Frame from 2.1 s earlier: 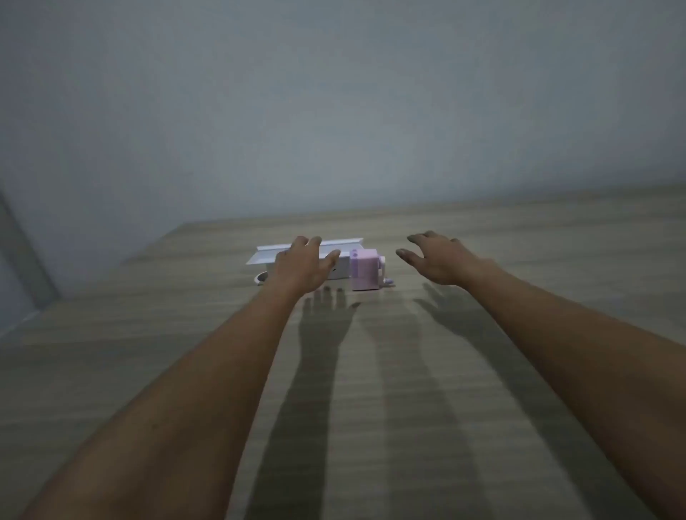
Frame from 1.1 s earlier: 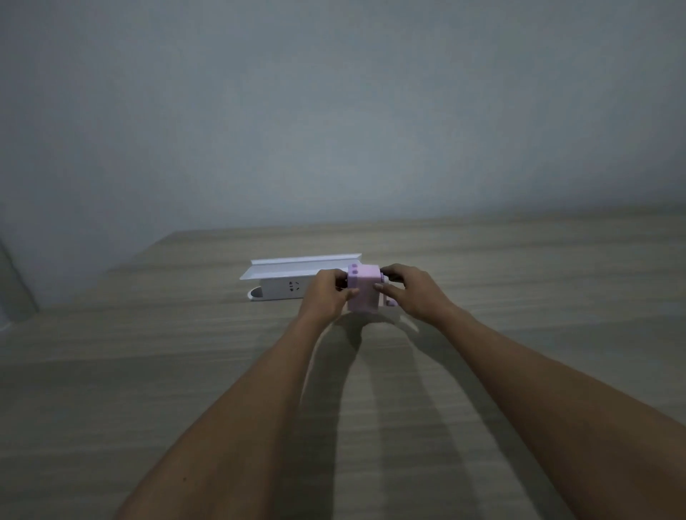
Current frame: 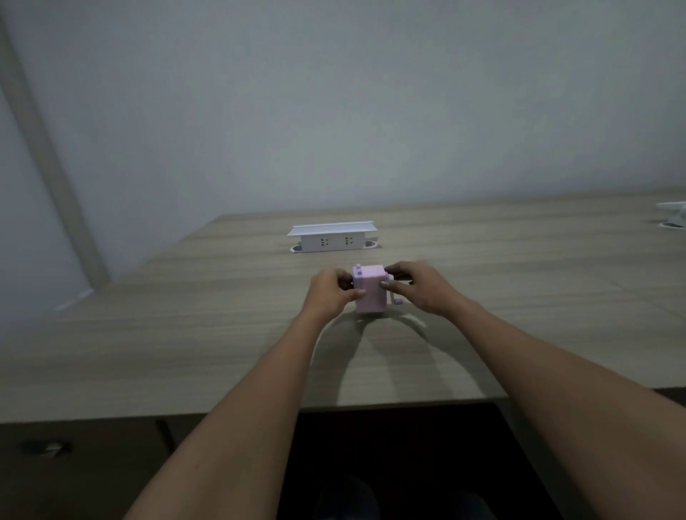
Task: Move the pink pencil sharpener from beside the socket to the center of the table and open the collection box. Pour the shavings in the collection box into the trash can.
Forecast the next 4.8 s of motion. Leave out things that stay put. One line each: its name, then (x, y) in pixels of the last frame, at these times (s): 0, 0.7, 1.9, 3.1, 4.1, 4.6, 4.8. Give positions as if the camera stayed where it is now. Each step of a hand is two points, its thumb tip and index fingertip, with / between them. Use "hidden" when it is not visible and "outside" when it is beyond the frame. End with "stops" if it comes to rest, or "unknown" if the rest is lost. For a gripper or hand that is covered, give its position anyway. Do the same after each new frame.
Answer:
pink shavings collection box: hidden hidden (471, 227) outside outside outside outside
left hand: (363, 294)/(357, 286) (360, 314)/(359, 285) (463, 239)/(446, 214) outside outside outside outside
right hand: (384, 284)/(384, 273) (380, 303)/(380, 283) (487, 237)/(484, 219) outside outside unknown

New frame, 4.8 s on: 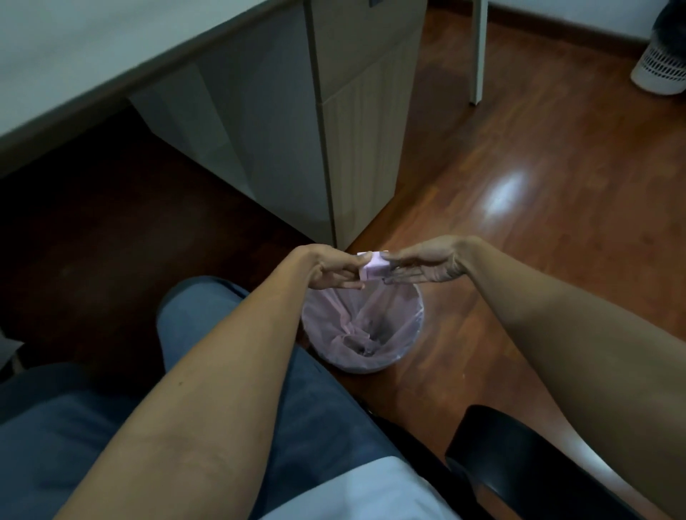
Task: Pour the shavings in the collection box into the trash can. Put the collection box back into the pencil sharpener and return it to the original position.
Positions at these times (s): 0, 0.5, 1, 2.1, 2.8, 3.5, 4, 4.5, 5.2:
pink shavings collection box: (374, 266) (331, 182) outside outside outside outside outside hidden hidden
left hand: (372, 260)/(368, 270) (327, 205)/(314, 181) (204, 12)/outside outside outside outside outside outside outside
right hand: (384, 272)/(379, 262) (351, 207)/(341, 182) (243, 14)/outside outside outside outside outside outside outside

